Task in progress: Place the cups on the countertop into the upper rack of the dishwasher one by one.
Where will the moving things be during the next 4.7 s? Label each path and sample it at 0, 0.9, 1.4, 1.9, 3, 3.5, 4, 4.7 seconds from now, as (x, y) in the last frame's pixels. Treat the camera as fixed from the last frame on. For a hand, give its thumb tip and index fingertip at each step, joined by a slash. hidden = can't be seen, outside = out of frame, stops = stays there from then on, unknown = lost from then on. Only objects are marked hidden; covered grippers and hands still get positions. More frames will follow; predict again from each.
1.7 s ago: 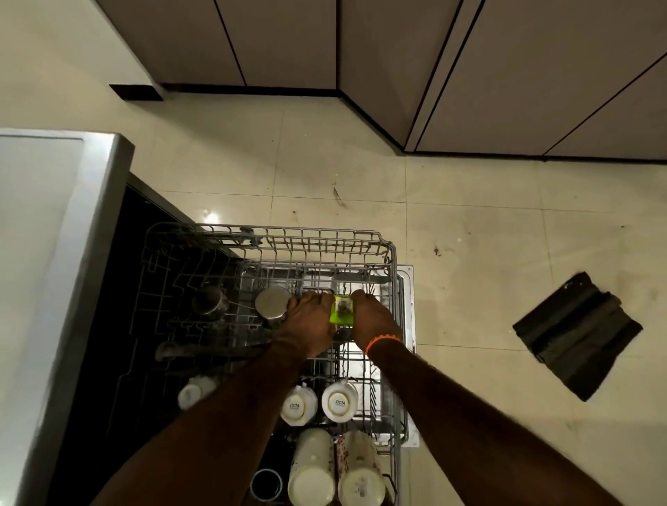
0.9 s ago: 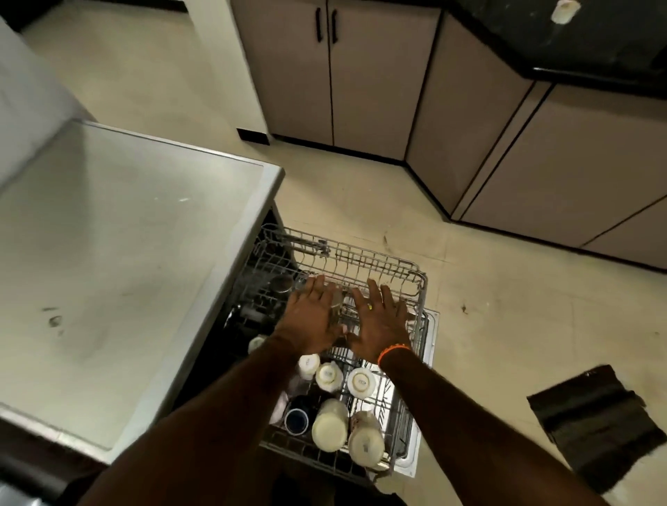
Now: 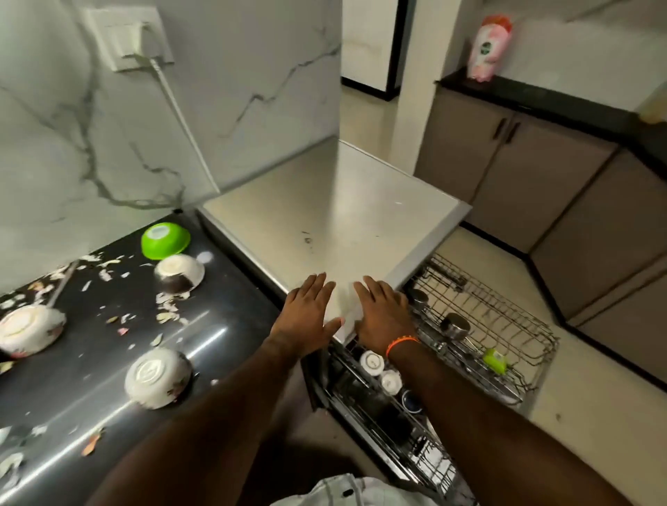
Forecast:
white cup with red flowers: (157, 378) (153, 375) (173, 368) (285, 315) (490, 325) (507, 328) (512, 341) (518, 345)
left hand: (342, 316)/(330, 278) (171, 399)/(121, 358) (186, 396)/(145, 353) (286, 342)/(265, 295) (479, 339)/(477, 307) (495, 336)/(500, 312) (506, 344)/(507, 326) (510, 334)/(504, 310)
right hand: (358, 322)/(357, 281) (179, 389)/(158, 334) (193, 387)/(176, 337) (293, 339)/(297, 289) (488, 346)/(511, 322) (508, 345)/(528, 327) (515, 354)/(532, 345) (512, 347)/(527, 331)

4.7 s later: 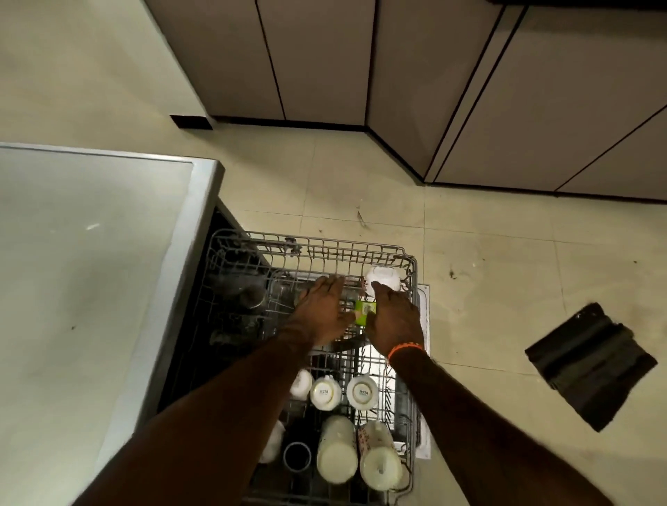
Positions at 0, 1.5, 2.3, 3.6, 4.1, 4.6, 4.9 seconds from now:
brown and white cup: outside outside outside outside outside (288, 450) (327, 367)
left hand: (358, 311)/(342, 273) outside outside outside outside (288, 498)/(245, 415) (321, 400)/(299, 334)
right hand: (368, 320)/(377, 284) outside outside outside outside (308, 490)/(309, 409) (339, 400)/(347, 339)

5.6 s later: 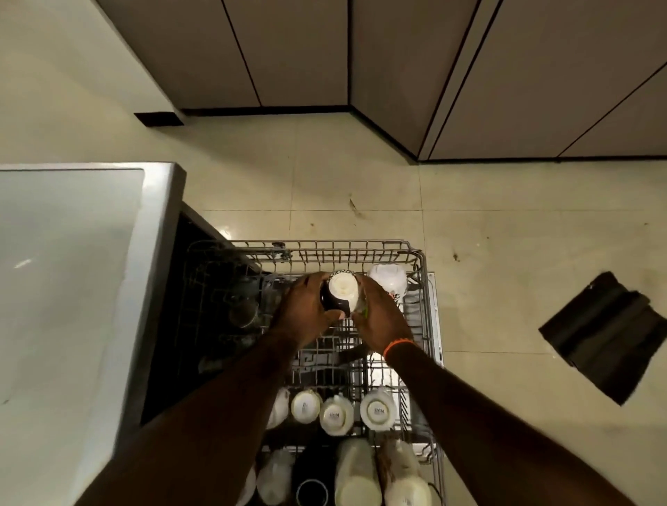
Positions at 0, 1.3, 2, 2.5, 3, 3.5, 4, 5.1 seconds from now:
brown and white cup: (341, 293) (344, 280) stops
left hand: (341, 318)/(327, 275) (321, 330)/(300, 283) outside/(221, 436) outside outside unknown
right hand: (358, 316)/(357, 276) (336, 347)/(348, 286) (304, 497)/(277, 414) outside outside outside unknown

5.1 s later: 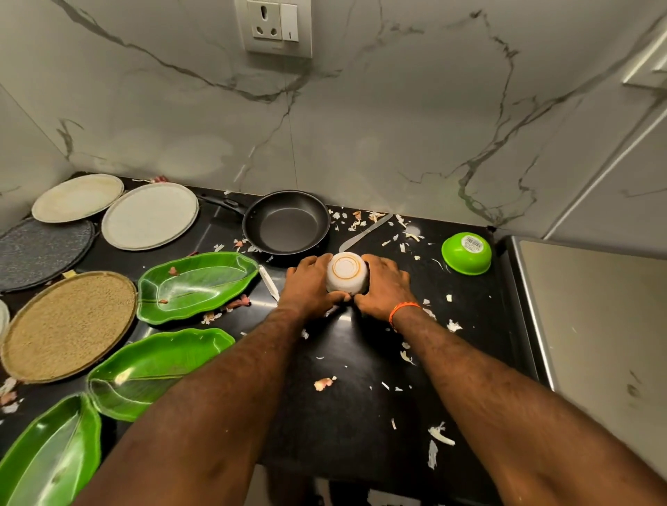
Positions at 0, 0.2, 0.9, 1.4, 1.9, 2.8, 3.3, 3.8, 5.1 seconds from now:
white floral cup with orange ring: (346, 273) (348, 284) (420, 364) (533, 469) outside outside outside outside outside
left hand: (348, 297)/(328, 253) (348, 311)/(330, 262) (415, 400)/(408, 330) outside/(530, 423) outside outside outside outside outside
right hand: (356, 299)/(361, 259) (356, 314)/(365, 268) (419, 408)/(446, 347) outside/(581, 463) outside outside outside outside outside

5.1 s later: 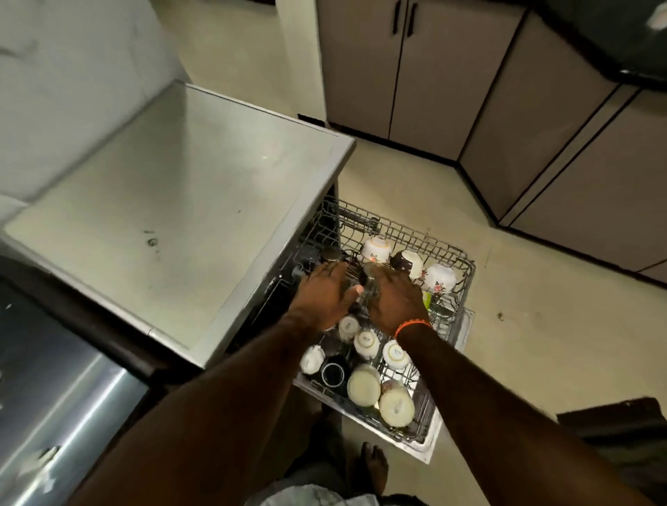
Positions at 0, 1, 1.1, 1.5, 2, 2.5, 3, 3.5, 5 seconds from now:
round green cup with sticker: outside outside outside outside outside outside outside outside (197, 336)
left hand: (359, 286)/(344, 263) (114, 402)/(81, 373) (79, 412)/(41, 389) outside outside outside outside outside (206, 382)/(165, 326)
right hand: (370, 303)/(371, 266) (164, 393)/(137, 349) (133, 405)/(112, 360) (45, 435)/(26, 385) outside outside outside outside (218, 376)/(208, 304)

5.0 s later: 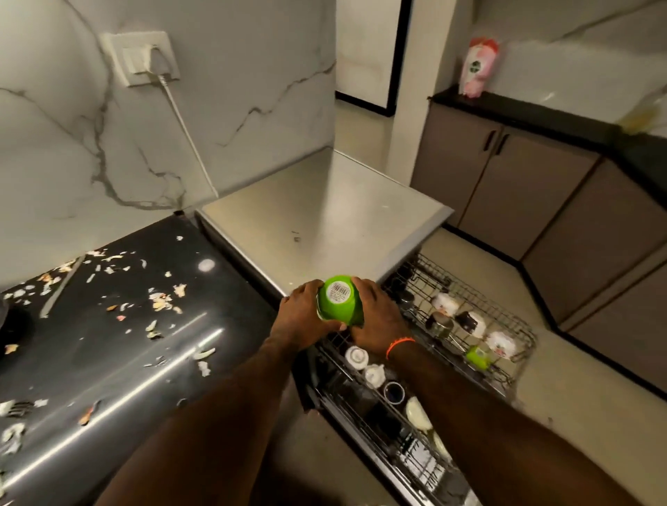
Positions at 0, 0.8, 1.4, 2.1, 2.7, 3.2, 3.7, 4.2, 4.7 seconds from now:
round green cup with sticker: (339, 298) (430, 305) (429, 293) (421, 285) stops
left hand: (344, 327)/(322, 284) (430, 324)/(417, 289) (431, 301)/(422, 278) (418, 285)/(417, 275) (442, 302)/(430, 286) (455, 337)/(432, 312) (448, 367)/(416, 330) (453, 420)/(412, 374) (484, 432)/(433, 396)
right hand: (349, 328)/(355, 277) (434, 328)/(449, 295) (433, 310)/(444, 289) (426, 300)/(432, 283) (441, 319)/(448, 294) (462, 355)/(459, 314) (457, 393)/(448, 345) (464, 432)/(454, 372) (492, 436)/(468, 385)

